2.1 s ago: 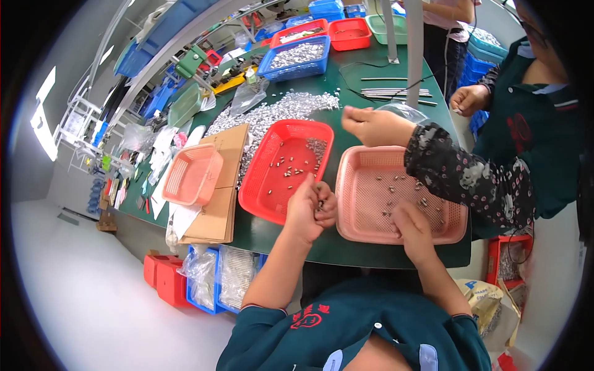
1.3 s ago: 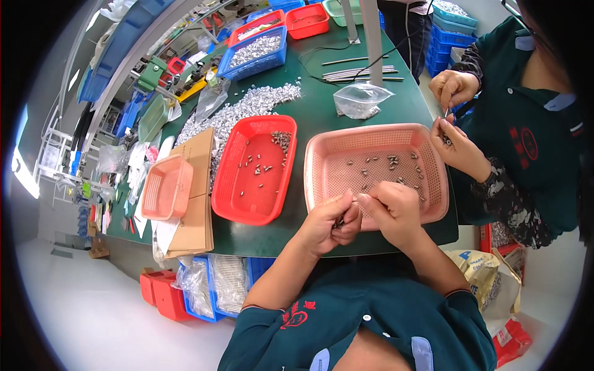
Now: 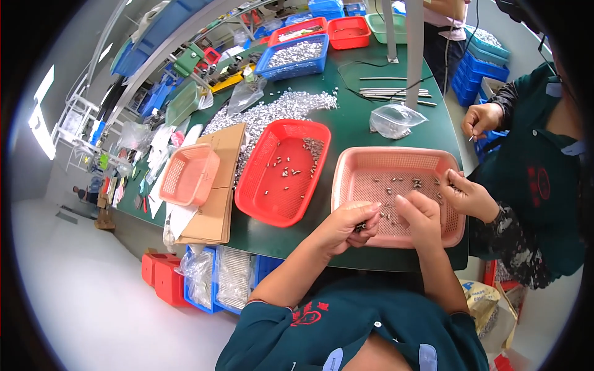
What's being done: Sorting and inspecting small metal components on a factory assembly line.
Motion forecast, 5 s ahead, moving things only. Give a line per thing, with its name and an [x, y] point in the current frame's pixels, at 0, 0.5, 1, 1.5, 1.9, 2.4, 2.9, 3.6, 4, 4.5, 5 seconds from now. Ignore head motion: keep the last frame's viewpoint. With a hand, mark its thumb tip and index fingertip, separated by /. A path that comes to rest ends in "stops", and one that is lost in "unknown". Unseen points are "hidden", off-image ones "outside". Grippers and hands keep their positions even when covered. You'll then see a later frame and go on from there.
handful of small metal parts: [359, 226] [298, 199] [353, 221] [361, 224] [371, 222] [371, 219] [364, 218] [355, 217] [361, 220] [365, 220] [368, 218]
left hand: [373, 203]/[366, 225] [283, 173]/[305, 188] [356, 203]/[364, 206] [367, 204]/[367, 208] [377, 206]/[373, 209] [374, 204]/[372, 210] [313, 175]/[318, 180] [362, 196]/[369, 199] [365, 199]/[374, 204] [367, 200]/[377, 203] [369, 202]/[374, 206]

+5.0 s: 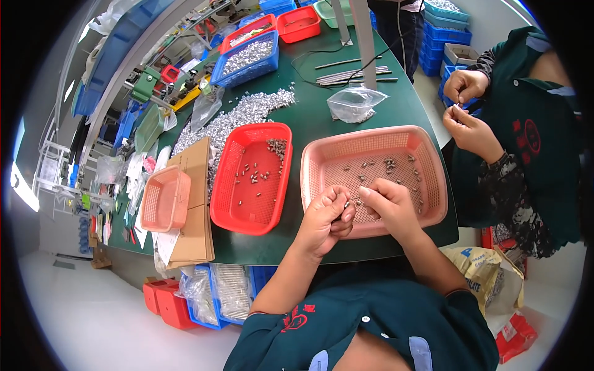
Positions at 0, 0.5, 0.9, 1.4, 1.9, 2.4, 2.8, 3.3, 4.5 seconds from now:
handful of small metal parts: [343, 211] [344, 207] [323, 199] [298, 188] [276, 179] [337, 209] [348, 208] stops
left hand: [340, 194]/[346, 197] [348, 196]/[349, 200] [354, 195]/[354, 197] [323, 179]/[324, 182] [264, 162]/[286, 163] [338, 188]/[344, 192] [346, 192]/[354, 194] [353, 189]/[360, 190] [347, 191]/[352, 197]
right hand: [364, 191]/[369, 203] [361, 199]/[372, 205] [366, 203]/[375, 207] [381, 181]/[384, 195] [373, 193]/[375, 205] stops

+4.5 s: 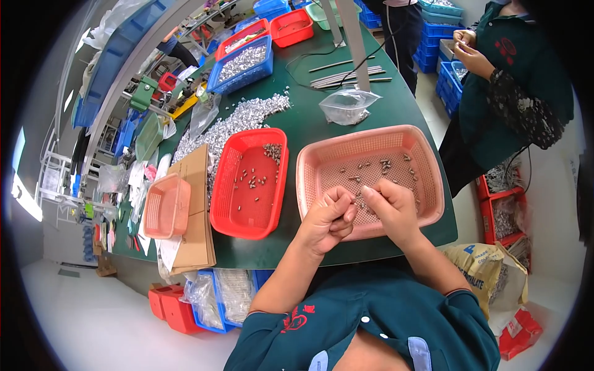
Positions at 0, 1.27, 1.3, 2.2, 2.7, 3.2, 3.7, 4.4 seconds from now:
handful of small metal parts: [342, 215] [340, 223] [340, 225] [337, 210] [341, 209] [337, 203] [339, 203] [348, 220]
left hand: [342, 193]/[347, 200] [352, 200]/[355, 212] [351, 200]/[355, 212] [336, 194]/[341, 194] [345, 196]/[352, 192] [345, 199]/[348, 199] [348, 198]/[351, 199] [353, 195]/[359, 210]

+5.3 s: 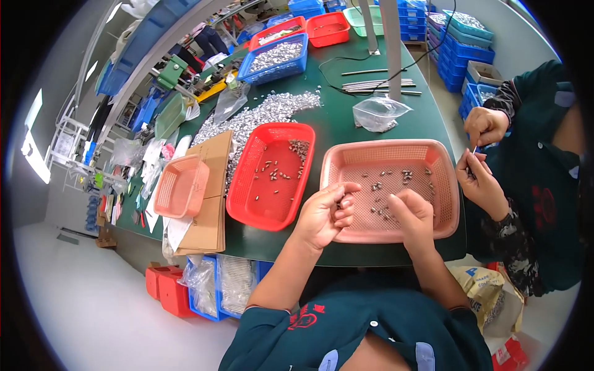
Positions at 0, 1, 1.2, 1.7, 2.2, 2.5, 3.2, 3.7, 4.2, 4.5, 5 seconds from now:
handful of small metal parts: [340, 204] [364, 223] [369, 215] [364, 215] [360, 218] [361, 221] [364, 226] [361, 212] [361, 215] [361, 217] [360, 222]
left hand: [340, 185]/[354, 189] [368, 197]/[367, 206] [373, 198]/[374, 202] [360, 189]/[378, 195] [360, 194]/[367, 208] [362, 192]/[367, 209] [375, 198]/[376, 218] [364, 189]/[372, 202] [365, 204]/[376, 198] [362, 197]/[373, 199] [365, 199]/[367, 207]
right hand: [391, 199]/[389, 206] [381, 206]/[385, 207] [387, 199]/[389, 204] [395, 195]/[395, 202] [384, 202]/[387, 208] [378, 209]/[385, 209] [383, 205]/[387, 212] [401, 199]/[402, 211] [394, 200]/[397, 212] [390, 199]/[391, 209] [383, 205]/[391, 209]

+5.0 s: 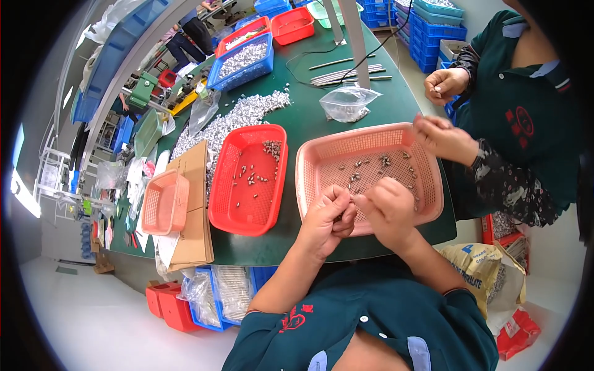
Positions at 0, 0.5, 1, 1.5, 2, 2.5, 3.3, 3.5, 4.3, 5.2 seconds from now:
large pink mesh basket: [369, 178] [369, 178] [369, 178] [369, 178] [369, 178] [369, 178] [369, 178] [370, 179] [408, 205] [369, 185]
handful of small metal parts: [340, 215] [340, 216] [269, 193] [275, 188] [325, 204] hidden hidden hidden hidden hidden
thin metal pin gauge: [354, 199] hidden hidden hidden [355, 201] [343, 206] hidden hidden hidden hidden
left hand: [342, 191]/[345, 200] [347, 188]/[353, 205] [256, 171]/[276, 182] [264, 174]/[279, 171] [318, 193]/[323, 198] [337, 199]/[335, 201] [332, 200]/[336, 203] [256, 183]/[250, 175] [324, 173]/[310, 172] [303, 186]/[304, 179]
right hand: [361, 195]/[370, 199] [359, 196]/[368, 202] [385, 177]/[386, 191] [382, 180]/[383, 195] [361, 192]/[363, 203] [352, 200]/[359, 204] [393, 171]/[391, 186] [374, 204]/[382, 207] [439, 231]/[442, 231] [389, 210]/[397, 214]

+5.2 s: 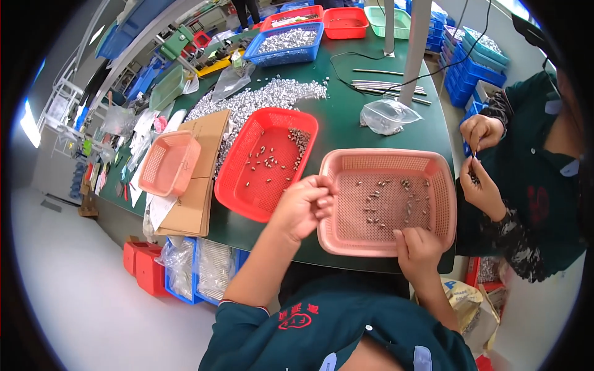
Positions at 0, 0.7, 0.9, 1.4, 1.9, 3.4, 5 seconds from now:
handful of small metal parts: hidden [351, 224] hidden hidden hidden [355, 208] [348, 211]
thin metal pin gauge: hidden [375, 211] [374, 213] [371, 216] [369, 219] [383, 218] [391, 211]
left hand: [325, 187]/[328, 180] [358, 194]/[361, 210] [359, 196]/[359, 205] [355, 201]/[359, 209] [358, 204]/[363, 210] [353, 197]/[359, 194] [367, 208]/[366, 204]
right hand: [400, 232]/[406, 238] [385, 214]/[385, 221] [386, 213]/[386, 219] [380, 214]/[382, 219] [378, 217]/[382, 221] [397, 211]/[392, 225] [401, 207]/[397, 224]

